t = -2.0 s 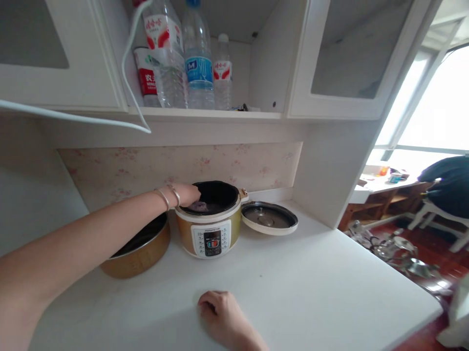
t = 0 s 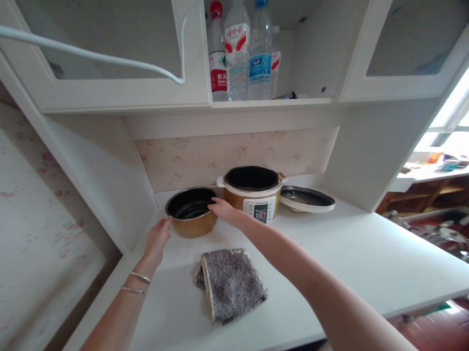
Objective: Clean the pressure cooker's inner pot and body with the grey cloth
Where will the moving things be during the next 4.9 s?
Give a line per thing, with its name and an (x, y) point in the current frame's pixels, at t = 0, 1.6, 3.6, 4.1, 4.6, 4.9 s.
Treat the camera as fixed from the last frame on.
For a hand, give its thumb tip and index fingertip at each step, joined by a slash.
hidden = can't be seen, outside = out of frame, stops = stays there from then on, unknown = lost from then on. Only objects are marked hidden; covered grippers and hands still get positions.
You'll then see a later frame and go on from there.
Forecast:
gold inner pot with black lining: (192, 212) (255, 166) (253, 179) stops
white and brown cooker lid: (307, 199) (307, 199) hidden (318, 194) (289, 182) (263, 171)
left hand: (172, 217)/(172, 218) (238, 158)/(235, 159) (238, 200)/(227, 181) stops
right hand: (208, 206)/(210, 198) (280, 167)/(281, 158) unknown

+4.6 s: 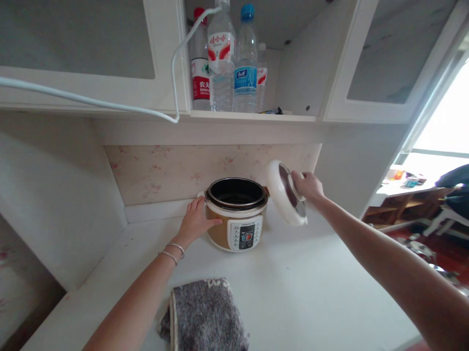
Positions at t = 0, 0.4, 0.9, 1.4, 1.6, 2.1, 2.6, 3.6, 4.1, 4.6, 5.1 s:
grey cloth: (206, 317) (206, 317) (206, 317) (206, 317) (206, 317) (206, 317) (199, 307) (237, 206) (249, 173) (248, 179) (246, 187)
white and brown cooker lid: (274, 198) (248, 187) (235, 193) stops

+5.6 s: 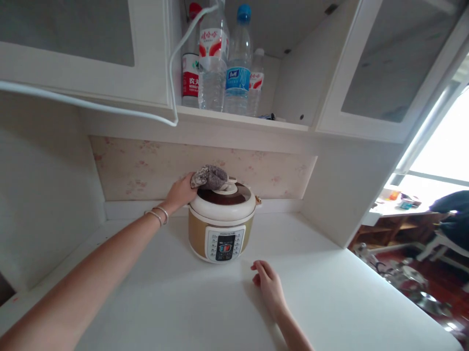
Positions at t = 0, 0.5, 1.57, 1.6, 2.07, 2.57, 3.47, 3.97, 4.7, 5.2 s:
grey cloth: (210, 177) (210, 162) (245, 200) (244, 202) (198, 179) (219, 170) (245, 205) (248, 189) (206, 173) (236, 182)
left hand: (198, 187)/(198, 176) (212, 168)/(207, 165) (245, 217)/(257, 204) (241, 217)/(254, 204) (200, 181)/(193, 176) (225, 169)/(220, 170) (266, 212)/(261, 201) (186, 198)/(190, 197) (181, 205)/(186, 200) (181, 205)/(185, 200)
right hand: (259, 263)/(253, 269) (258, 263)/(252, 271) (252, 270)/(248, 278) (252, 270)/(248, 278) (250, 272)/(246, 279) (252, 272)/(249, 282) (268, 245)/(267, 234) (253, 191)/(256, 186) (194, 191)/(200, 185) (238, 196)/(235, 174)

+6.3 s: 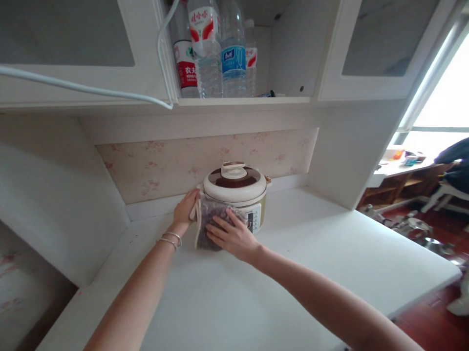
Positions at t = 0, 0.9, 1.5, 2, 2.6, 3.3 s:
grey cloth: (216, 223) (254, 242) (295, 257) (349, 263) (329, 257) (339, 246)
gold and white pressure cooker body: (236, 213) (236, 213) (236, 213) (243, 211) (280, 199) (287, 199)
left hand: (199, 199)/(201, 191) (201, 195)/(201, 189) (204, 198)/(201, 189) (216, 200)/(210, 189) (272, 198)/(263, 184) (243, 249)/(245, 247)
right hand: (221, 237)/(207, 236) (252, 248)/(250, 226) (308, 253)/(307, 246) (354, 246)/(357, 236) (332, 239)/(329, 233) (323, 266)/(313, 255)

